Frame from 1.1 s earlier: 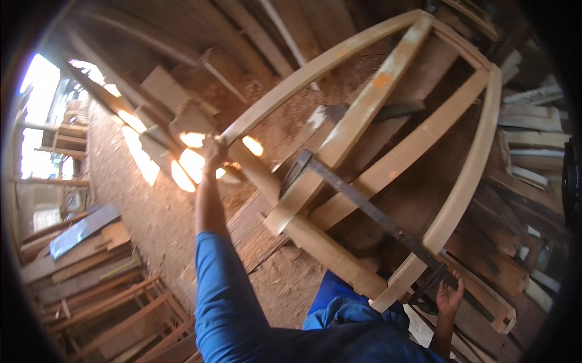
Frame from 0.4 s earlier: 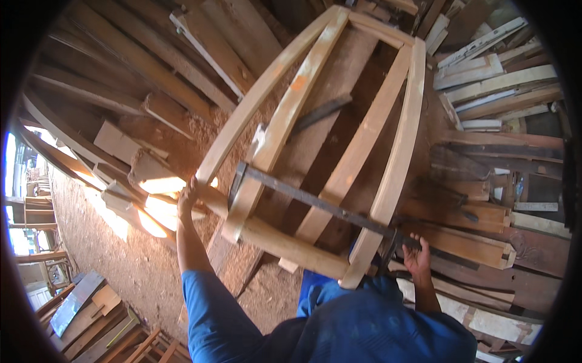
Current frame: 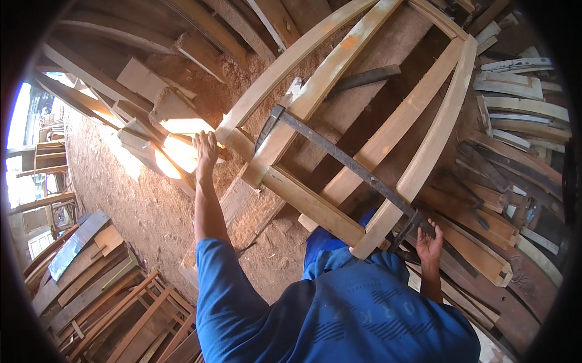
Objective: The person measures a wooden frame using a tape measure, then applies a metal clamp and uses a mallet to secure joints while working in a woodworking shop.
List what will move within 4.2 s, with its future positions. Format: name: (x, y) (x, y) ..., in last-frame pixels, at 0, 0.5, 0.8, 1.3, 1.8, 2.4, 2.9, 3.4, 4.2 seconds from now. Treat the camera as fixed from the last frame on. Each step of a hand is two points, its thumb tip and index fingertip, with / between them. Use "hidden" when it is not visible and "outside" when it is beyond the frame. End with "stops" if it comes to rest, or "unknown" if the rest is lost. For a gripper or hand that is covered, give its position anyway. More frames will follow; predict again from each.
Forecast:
rectangular light wooden frame: (438, 138) (437, 136) (422, 131) (418, 130) (421, 128) (417, 125) (419, 126) (415, 124) (408, 140)
long metal bar clamp: (356, 169) (350, 168) (341, 158) (339, 157) (339, 160) (336, 160) stops
left hand: (214, 137)/(210, 130) (221, 125)/(218, 124) (220, 124)/(218, 119) (244, 122)/(233, 109) (242, 115)/(234, 119) (241, 117)/(232, 122) (241, 117)/(232, 122) (238, 117)/(231, 121) (236, 126)/(226, 127)
right hand: (438, 226)/(434, 223) (434, 225)/(431, 223) (416, 217)/(411, 213) (359, 248)/(363, 253) (360, 248)/(365, 251) (362, 249)/(364, 254) (361, 251)/(366, 248) (360, 249)/(364, 252) (361, 253)/(368, 250)

